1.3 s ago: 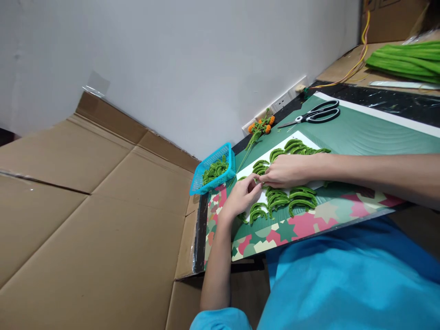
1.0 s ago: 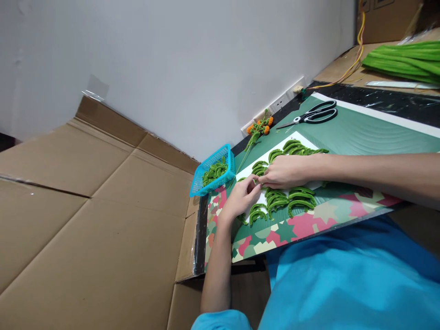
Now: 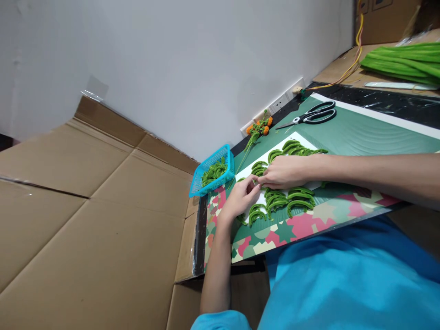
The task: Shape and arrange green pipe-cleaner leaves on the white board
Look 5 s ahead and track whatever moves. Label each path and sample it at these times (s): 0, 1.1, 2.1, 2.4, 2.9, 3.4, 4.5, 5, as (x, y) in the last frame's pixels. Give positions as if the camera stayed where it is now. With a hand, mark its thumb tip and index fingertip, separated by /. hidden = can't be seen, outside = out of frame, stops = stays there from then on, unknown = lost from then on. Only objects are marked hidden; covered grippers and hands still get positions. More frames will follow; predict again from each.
right hand: (266, 184)/(272, 183) (267, 184)/(268, 182) (265, 184)/(270, 182) (265, 184)/(269, 182) (263, 184)/(266, 181) (261, 181)/(262, 177) stops

